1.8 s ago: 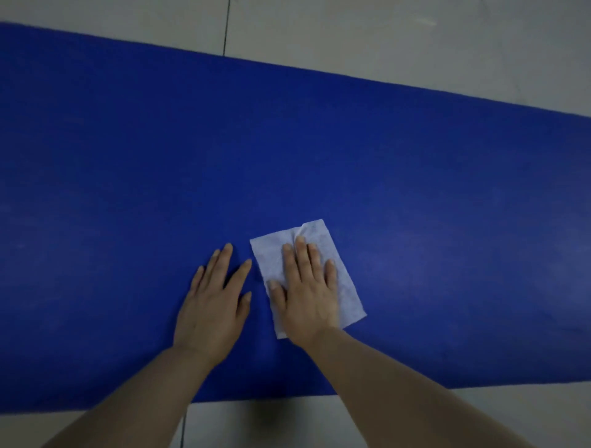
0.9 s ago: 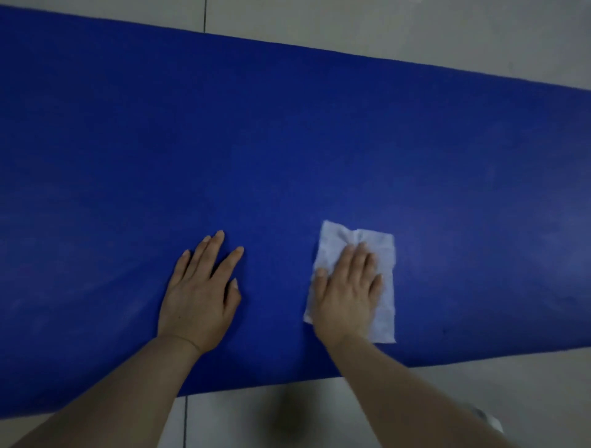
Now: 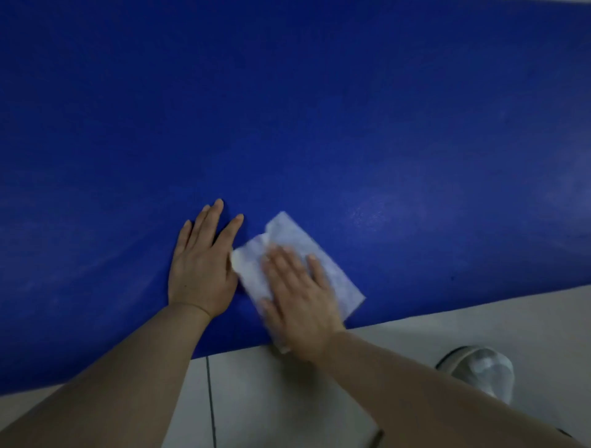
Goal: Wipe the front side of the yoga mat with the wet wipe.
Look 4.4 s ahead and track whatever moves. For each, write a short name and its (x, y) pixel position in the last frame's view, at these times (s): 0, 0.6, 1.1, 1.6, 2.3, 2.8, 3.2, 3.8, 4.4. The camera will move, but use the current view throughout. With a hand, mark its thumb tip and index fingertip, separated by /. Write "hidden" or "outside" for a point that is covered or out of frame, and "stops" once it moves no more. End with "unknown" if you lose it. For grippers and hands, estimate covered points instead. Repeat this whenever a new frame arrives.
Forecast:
white wet wipe: (294, 280) (308, 286) (274, 300) (279, 308) (368, 255) (384, 191) (366, 104) (407, 24) (407, 26)
left hand: (234, 248)/(232, 216) (228, 247)/(231, 217) (226, 249)/(230, 221) (224, 247)/(230, 219) (231, 240)/(236, 222) (322, 117)/(314, 86) (325, 134)/(312, 112) (324, 129)/(313, 108) (313, 88)/(306, 61)
right hand: (266, 290)/(273, 257) (280, 302)/(284, 268) (243, 334)/(242, 290) (248, 342)/(229, 298) (340, 255)/(339, 225) (365, 176)/(362, 163) (343, 97)/(337, 82) (383, 16)/outside (382, 15)/outside

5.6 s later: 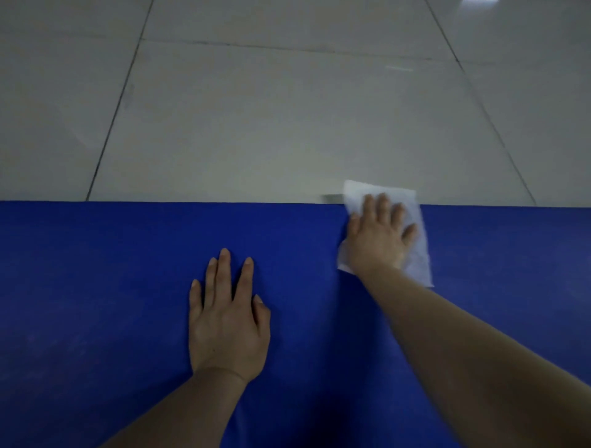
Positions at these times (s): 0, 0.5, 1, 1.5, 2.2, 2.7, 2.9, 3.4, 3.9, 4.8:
white wet wipe: (384, 234) (374, 238) (295, 248) (285, 249) (338, 270) (319, 304) (409, 302) (334, 327) (385, 323) (412, 363)
left hand: (252, 296)/(239, 263) (251, 295)/(240, 264) (251, 296)/(239, 264) (252, 295)/(239, 266) (251, 295)/(240, 262) (247, 293)/(240, 261) (248, 293)/(240, 259) (248, 295)/(240, 258) (237, 319)/(239, 288) (215, 378)/(211, 332)
right hand: (356, 214)/(372, 192) (347, 227)/(354, 196) (262, 249)/(258, 212) (251, 247)/(250, 212) (311, 262)/(313, 225) (286, 300)/(287, 273) (385, 286)/(391, 250) (302, 318)/(302, 287) (352, 311)/(361, 267) (379, 339)/(397, 302)

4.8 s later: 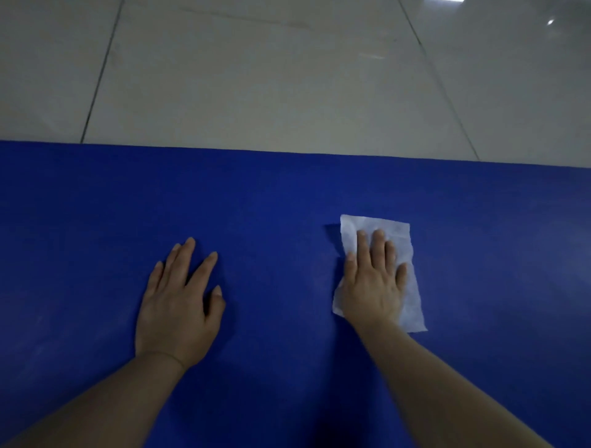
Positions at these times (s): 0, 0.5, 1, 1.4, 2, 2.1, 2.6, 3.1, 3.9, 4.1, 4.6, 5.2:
white wet wipe: (379, 273) (376, 296) (338, 314) (285, 336) (294, 369) (350, 348) (288, 375) (304, 358) (316, 423) (334, 427) outside outside
left hand: (215, 285)/(208, 257) (216, 286)/(208, 255) (214, 288)/(205, 256) (215, 288)/(204, 254) (216, 287)/(206, 254) (216, 287)/(206, 253) (216, 286)/(207, 252) (214, 283)/(206, 251) (182, 440)/(177, 385) (179, 442)/(177, 386) (180, 439)/(175, 384) (180, 437)/(175, 380)
right hand: (353, 256)/(367, 229) (353, 281)/(365, 249) (312, 307)/(314, 278) (250, 324)/(259, 299) (259, 362)/(267, 326) (320, 332)/(327, 306) (247, 372)/(256, 334) (270, 343)/(282, 313) (276, 417)/(290, 363) (299, 425)/(306, 372) outside/(319, 402) outside/(373, 427)

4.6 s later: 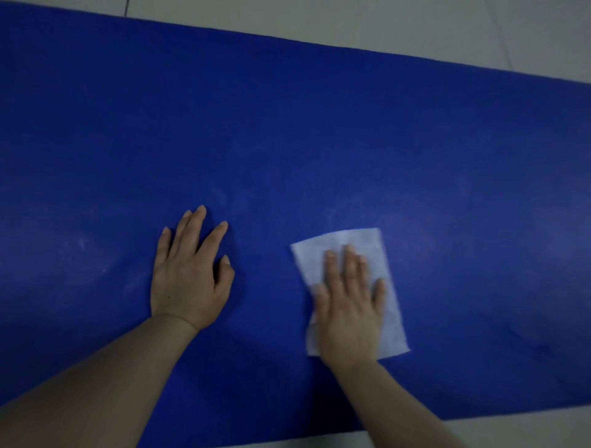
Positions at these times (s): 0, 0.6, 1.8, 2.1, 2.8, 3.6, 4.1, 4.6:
white wet wipe: (350, 294) (387, 322) (372, 356) (326, 367) (291, 379) (355, 373) (344, 380) (374, 328)
left hand: (224, 254)/(217, 225) (224, 254)/(217, 222) (243, 362)/(228, 313) (212, 365)/(227, 317) (231, 323)/(230, 281) (230, 322)/(230, 286) (242, 326)/(246, 298) (291, 294)/(298, 276)
right hand: (322, 285)/(332, 254) (363, 303)/(376, 275) (356, 354)/(348, 298) (287, 363)/(305, 316) (257, 422)/(249, 367) (331, 416)/(316, 366) (326, 384)/(318, 332) (364, 319)/(367, 276)

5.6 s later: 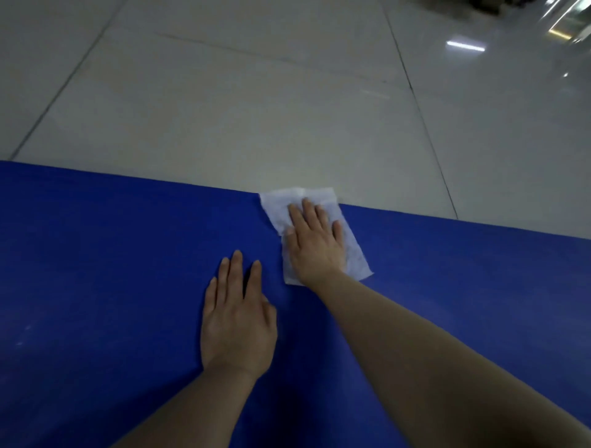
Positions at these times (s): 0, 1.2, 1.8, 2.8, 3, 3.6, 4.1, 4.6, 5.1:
white wet wipe: (313, 237) (320, 256) (335, 273) (363, 313) (335, 332) (442, 345) (443, 390) (363, 408) (329, 436)
left hand: (260, 296)/(251, 268) (260, 295)/(247, 266) (260, 295)/(248, 264) (259, 295)/(250, 260) (262, 292)/(253, 255) (236, 392)/(234, 343) (242, 383)/(239, 334) stops
right hand: (292, 226)/(295, 200) (293, 247)/(297, 217) (307, 267)/(315, 232) (334, 300)/(350, 268) (312, 331)/(313, 299) (415, 322)/(442, 303) (417, 367)/(430, 336) (334, 402)/(338, 363) (293, 433)/(305, 381)

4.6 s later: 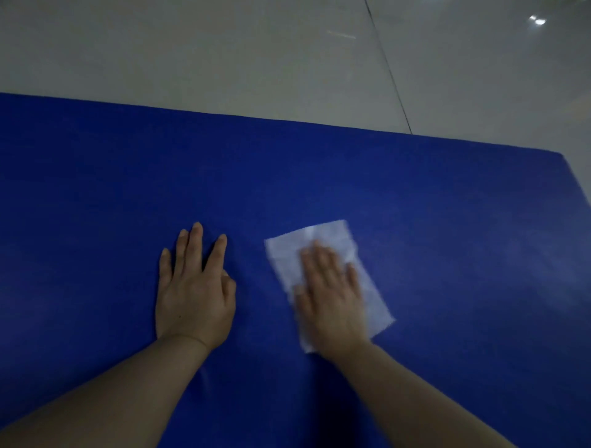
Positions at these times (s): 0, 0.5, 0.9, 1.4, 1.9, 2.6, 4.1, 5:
white wet wipe: (328, 284) (300, 305) (403, 295) (398, 299) (332, 307) (404, 304) (375, 368) (349, 414)
left hand: (218, 267)/(213, 235) (220, 270)/(213, 234) (220, 270)/(215, 233) (217, 270)/(212, 233) (217, 269)/(212, 233) (219, 266)/(214, 230) (220, 384)/(217, 337) (220, 377)/(217, 333)
right hand: (302, 278)/(306, 257) (269, 303)/(278, 270) (381, 275)/(404, 254) (372, 286)/(388, 258) (304, 303)/(311, 271) (380, 284)/(402, 263) (344, 350)/(369, 315) (318, 413)/(325, 364)

